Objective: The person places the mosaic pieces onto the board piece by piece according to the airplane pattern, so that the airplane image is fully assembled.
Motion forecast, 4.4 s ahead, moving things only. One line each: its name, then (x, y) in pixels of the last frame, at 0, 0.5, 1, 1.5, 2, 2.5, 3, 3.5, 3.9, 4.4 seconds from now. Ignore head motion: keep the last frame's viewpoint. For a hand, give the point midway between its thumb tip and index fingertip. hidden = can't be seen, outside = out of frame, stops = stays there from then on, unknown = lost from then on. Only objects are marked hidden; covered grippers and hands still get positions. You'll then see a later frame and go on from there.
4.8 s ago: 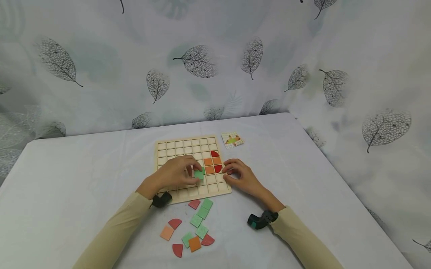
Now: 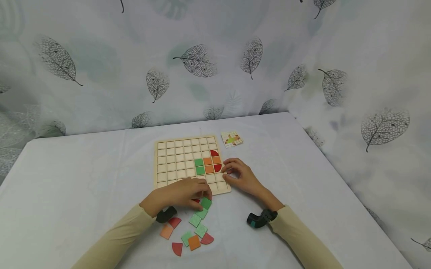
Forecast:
green square tile: (206, 203) (204, 203) (203, 200) (199, 195) (196, 185) (192, 174) stops
left hand: (208, 206) (207, 203) (205, 198) (201, 193) (196, 184) (192, 172) (192, 169) (193, 173) stops

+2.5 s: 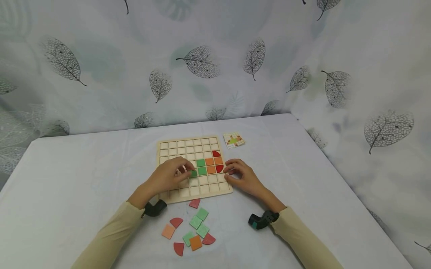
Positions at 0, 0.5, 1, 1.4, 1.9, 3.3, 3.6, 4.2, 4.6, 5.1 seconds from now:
left hand: (194, 172) (194, 169) (195, 173) (196, 174) (193, 175) (199, 192) (203, 200) (206, 215) stops

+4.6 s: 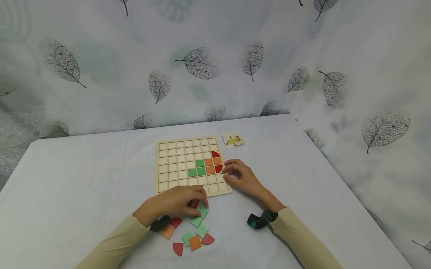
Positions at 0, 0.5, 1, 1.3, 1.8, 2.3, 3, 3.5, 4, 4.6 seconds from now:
green square tile: (203, 212) (204, 214) (204, 213) (204, 212) (203, 205) (199, 192) (193, 179) (190, 173) (190, 170) (191, 166)
left hand: (205, 213) (206, 215) (205, 215) (205, 213) (204, 207) (201, 194) (195, 181) (193, 176) (192, 172) (193, 167)

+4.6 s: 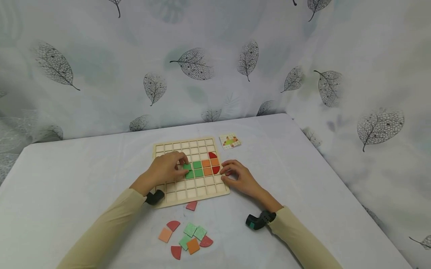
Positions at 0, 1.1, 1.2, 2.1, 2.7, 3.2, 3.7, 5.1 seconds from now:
left hand: (189, 169) (188, 168) (188, 169) (189, 172) (191, 180) (192, 192) (193, 209) (191, 228)

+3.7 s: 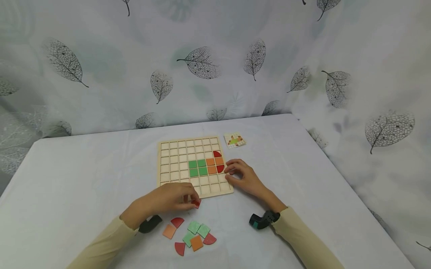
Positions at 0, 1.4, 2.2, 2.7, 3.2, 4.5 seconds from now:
green square tile: (194, 226) (195, 224) (193, 215) (190, 204) (188, 192) (184, 174)
left hand: (197, 207) (195, 226) (193, 215) (190, 205) (188, 193) (184, 176)

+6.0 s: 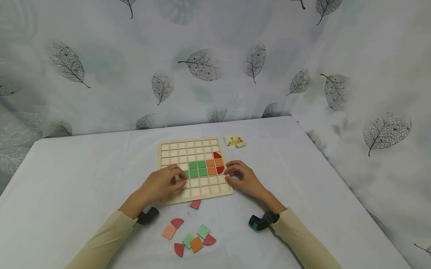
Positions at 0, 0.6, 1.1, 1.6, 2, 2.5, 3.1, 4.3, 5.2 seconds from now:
green square tile: (203, 232) (203, 232) (203, 232) (203, 232) (204, 231) (203, 229) (200, 218) (184, 185) (181, 171)
left hand: (187, 183) (194, 200) (200, 216) (207, 231) (208, 233) (207, 231) (203, 220) (187, 187) (183, 172)

